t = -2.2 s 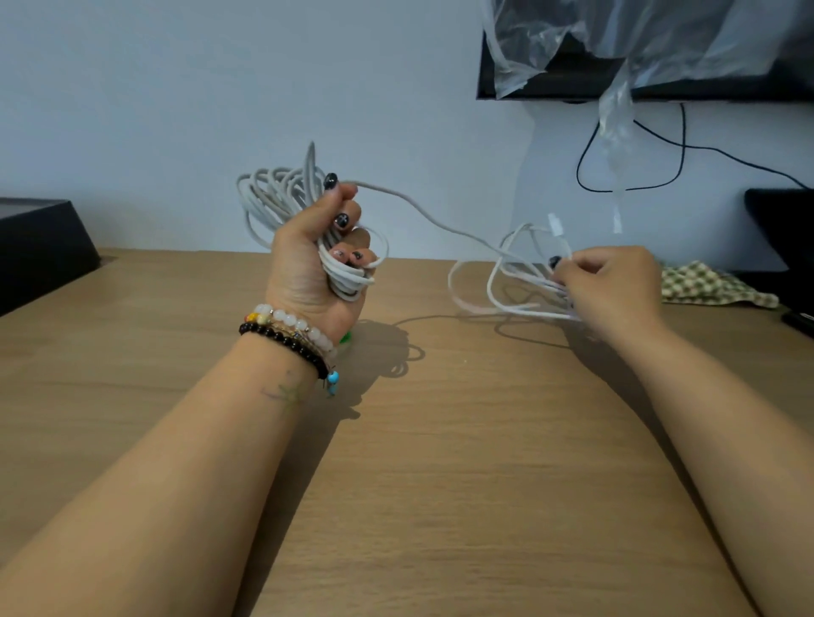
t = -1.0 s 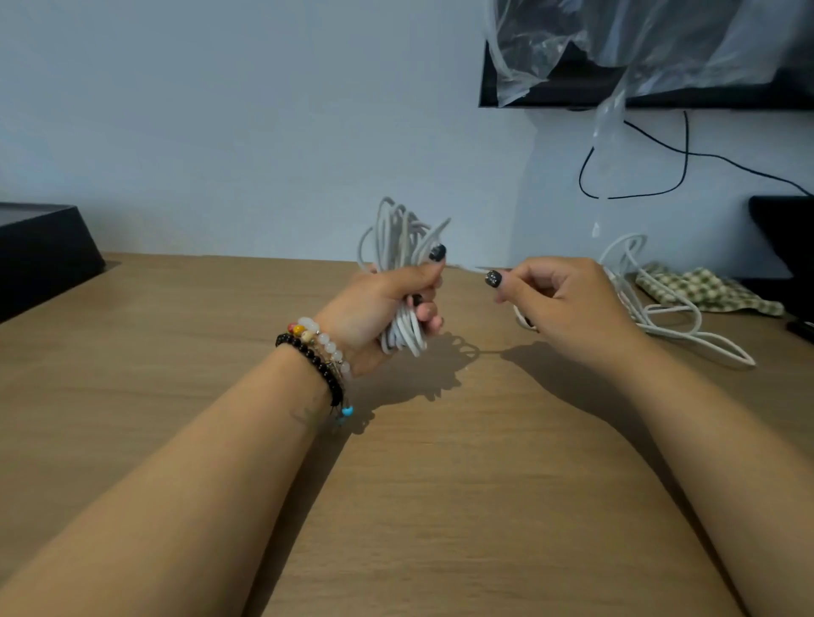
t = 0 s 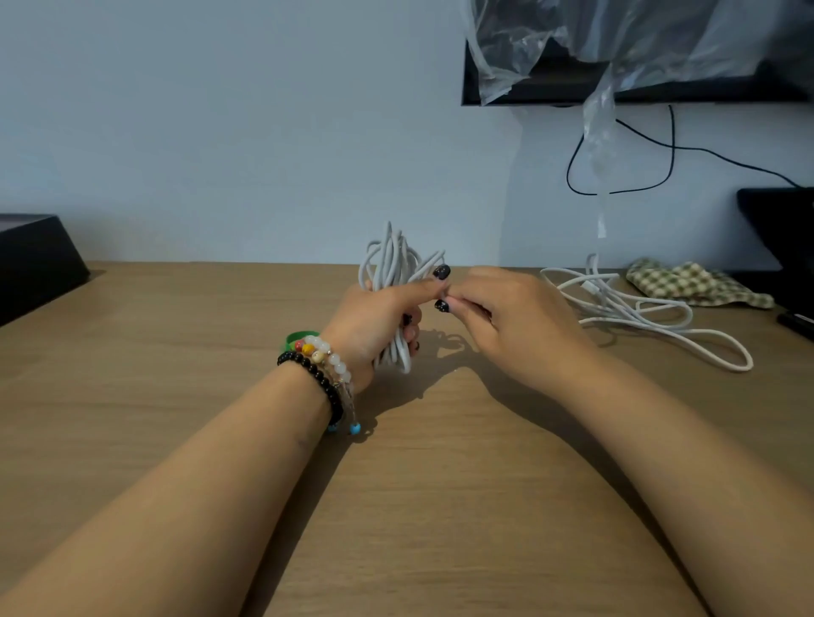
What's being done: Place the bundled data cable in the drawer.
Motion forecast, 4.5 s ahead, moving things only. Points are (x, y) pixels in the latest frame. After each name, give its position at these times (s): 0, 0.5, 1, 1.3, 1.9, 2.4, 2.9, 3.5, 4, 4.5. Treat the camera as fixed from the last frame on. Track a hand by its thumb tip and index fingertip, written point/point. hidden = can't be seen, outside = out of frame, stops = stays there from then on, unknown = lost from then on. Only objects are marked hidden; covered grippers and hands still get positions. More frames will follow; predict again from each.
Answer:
white data cable: (394, 277) (376, 256) (364, 255) (354, 265) (331, 243) (407, 299) (429, 302) (328, 245) (368, 260) (369, 258)
left hand: (443, 284)/(430, 294) (414, 244)/(412, 271) (400, 248)/(397, 272) (370, 227)/(385, 257) (369, 220)/(361, 249) (447, 275)/(453, 304) (467, 300)/(476, 321) (354, 219)/(349, 230) (406, 244)/(427, 264) (424, 243)/(398, 267)
right hand: (448, 296)/(447, 312) (442, 296)/(429, 306) (429, 312)/(415, 326) (444, 300)/(431, 315) (484, 296)/(475, 295) (458, 296)/(455, 293) (461, 277)/(474, 274) (480, 281)/(480, 298) (465, 288)/(433, 266) (453, 282)/(431, 313)

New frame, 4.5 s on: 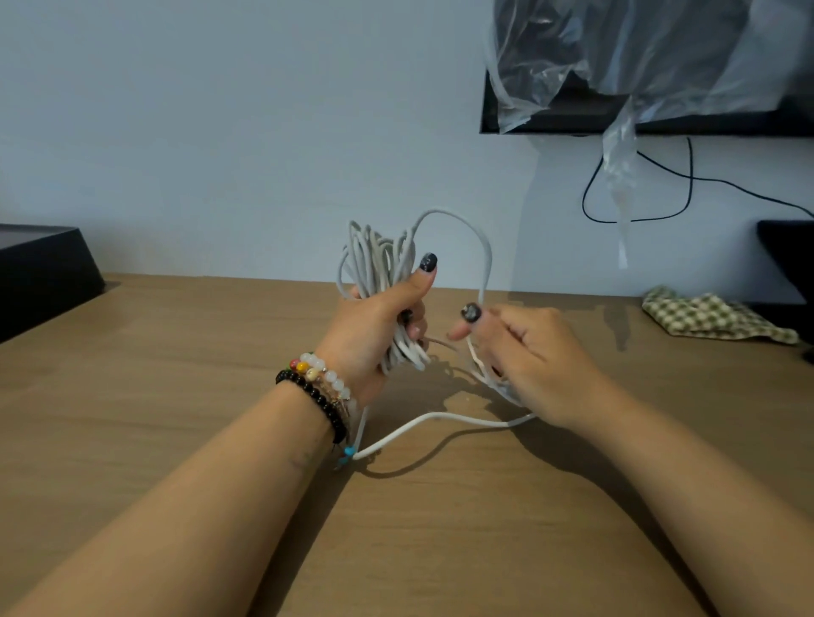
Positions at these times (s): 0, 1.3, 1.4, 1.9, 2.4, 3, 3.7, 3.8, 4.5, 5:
white data cable: (384, 282) (416, 299) (401, 291) (379, 282) (363, 274) (425, 295) (306, 271) (285, 265) (395, 290) (398, 291)
left hand: (440, 269)/(413, 292) (466, 300)/(455, 314) (445, 283)/(442, 311) (426, 269)/(437, 289) (397, 245)/(400, 272) (461, 323)/(459, 321) (346, 273)/(346, 279) (327, 267)/(322, 274) (437, 299)/(433, 308) (447, 291)/(438, 302)
right hand: (470, 310)/(445, 340) (452, 330)/(450, 363) (453, 328)/(451, 363) (450, 335)/(451, 363) (462, 349)/(465, 355) (498, 322)/(484, 302) (669, 299)/(676, 277) unknown

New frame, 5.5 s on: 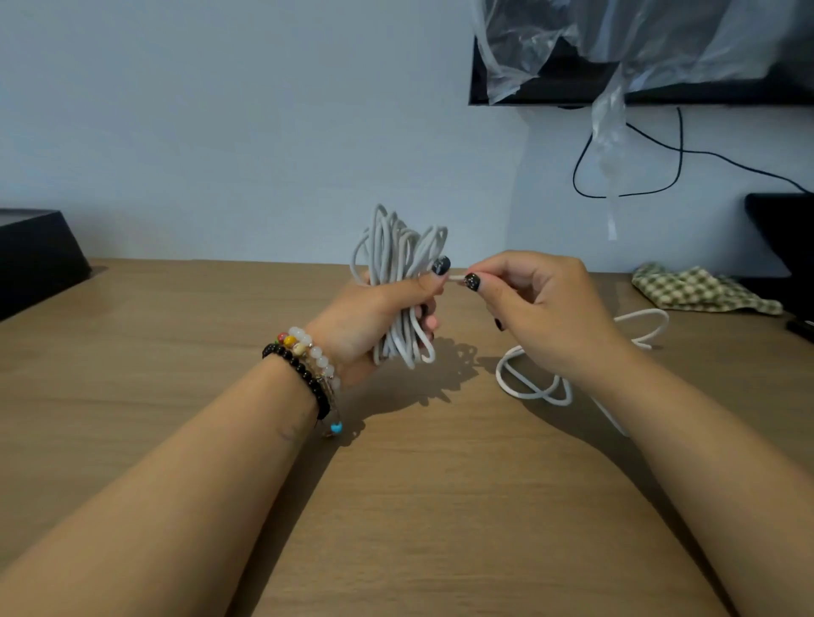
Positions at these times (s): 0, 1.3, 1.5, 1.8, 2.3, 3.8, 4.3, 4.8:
white data cable: (402, 277) (400, 273) (388, 265) (369, 253) (374, 250) (317, 258) (399, 266) (380, 261)
left hand: (445, 283)/(442, 292) (451, 271)/(436, 278) (432, 261)/(422, 270) (414, 239)/(418, 259) (419, 230)/(417, 260) (358, 253)/(360, 253) (443, 283)/(442, 289) (431, 265)/(425, 270)
right hand: (471, 273)/(459, 282) (456, 292)/(440, 291) (450, 294)/(436, 298) (445, 298)/(430, 310) (442, 302)/(431, 311) (650, 267)/(630, 277) (487, 283)/(481, 245) (499, 264)/(489, 280)

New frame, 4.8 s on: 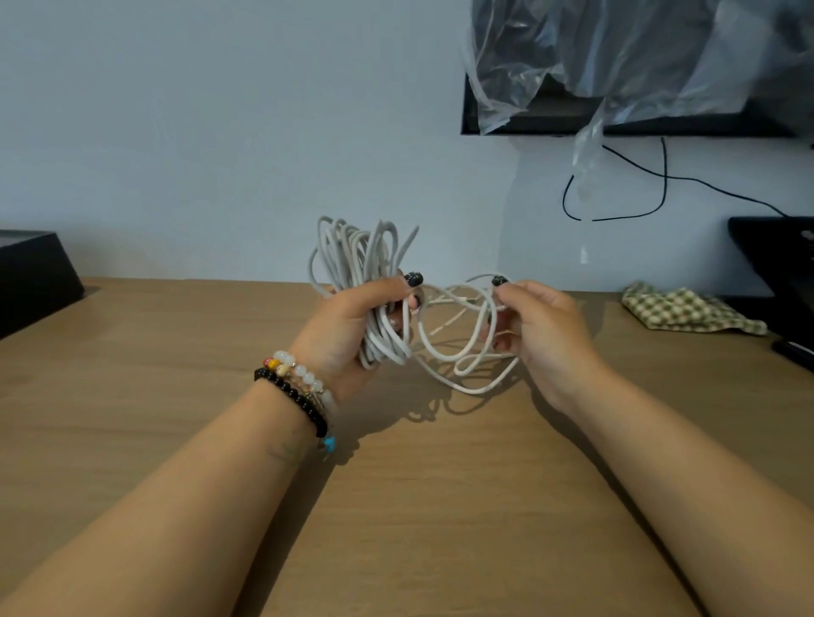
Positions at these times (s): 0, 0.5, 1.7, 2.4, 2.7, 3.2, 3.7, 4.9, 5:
white data cable: (375, 288) (309, 271) (350, 279) (423, 348) (424, 344) (348, 299) (392, 309) (370, 287) (360, 283)
left hand: (425, 293)/(419, 299) (341, 261)/(335, 264) (408, 289)/(383, 292) (462, 382)/(469, 364) (448, 377)/(428, 381) (389, 294)/(382, 301) (425, 307)/(423, 310) (401, 267)/(413, 278) (390, 258)/(396, 278)
right hand: (492, 289)/(483, 305) (598, 309)/(614, 306) (496, 288)/(490, 302) (496, 289)/(486, 295) (481, 293)/(483, 301) (460, 301)/(450, 316) (451, 320)/(455, 345) (431, 325)/(423, 340) (439, 317)/(438, 338)

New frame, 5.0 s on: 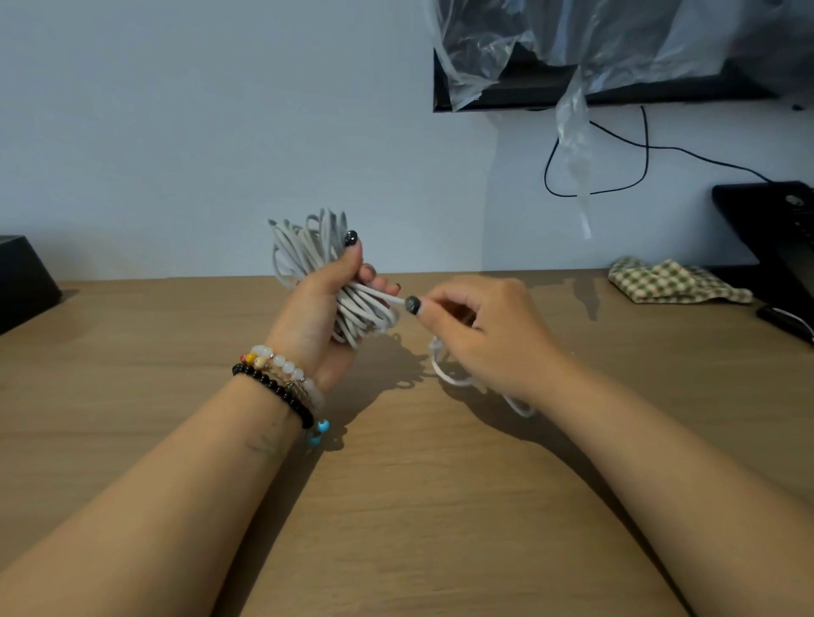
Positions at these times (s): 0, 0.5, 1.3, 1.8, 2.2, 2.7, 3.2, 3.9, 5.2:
white data cable: (333, 270) (347, 277) (318, 280) (272, 264) (355, 273) (346, 273) (338, 269) (287, 260) (346, 269)
left hand: (364, 243)/(369, 263) (399, 293)/(380, 300) (362, 278)/(365, 287) (310, 268)/(304, 266) (402, 295)/(395, 285) (391, 291)/(384, 283) (387, 285)/(377, 275) (323, 259)/(318, 262) (388, 294)/(387, 283)
right hand: (416, 300)/(417, 322) (483, 266)/(494, 283) (519, 229)/(506, 263) (604, 221)/(591, 249) (462, 281)/(444, 233) (445, 283)/(453, 292) (480, 256)/(485, 280) (578, 280)/(592, 272) (449, 287)/(406, 264)

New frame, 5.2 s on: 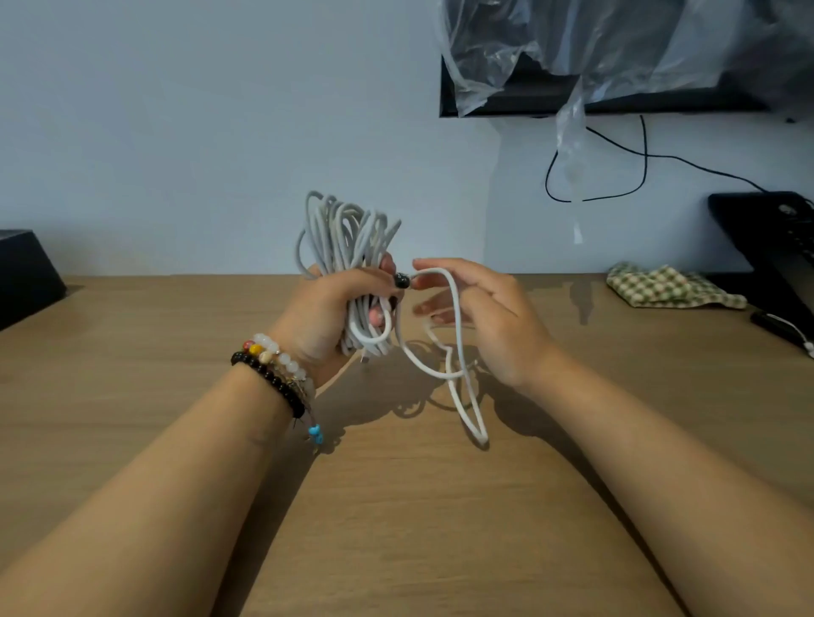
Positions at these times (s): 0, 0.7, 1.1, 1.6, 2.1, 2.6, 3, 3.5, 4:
white data cable: (354, 267) (380, 286) (383, 291) (408, 313) (384, 293) (375, 289) (308, 258) (368, 280) (350, 273)
left hand: (394, 292)/(394, 281) (413, 325)/(428, 308) (423, 335)/(448, 314) (432, 358)/(429, 359) (423, 337)/(427, 331) (414, 325)/(432, 304) (341, 265)/(351, 238) (408, 293)/(433, 280) (396, 280)/(393, 263)
right hand: (453, 287)/(411, 263) (454, 263)/(445, 284) (492, 243)/(475, 273) (497, 244)/(480, 265) (503, 243)/(493, 273) (499, 246)/(476, 282) (588, 252)/(572, 261) (435, 316)/(413, 279) (488, 251)/(474, 261)

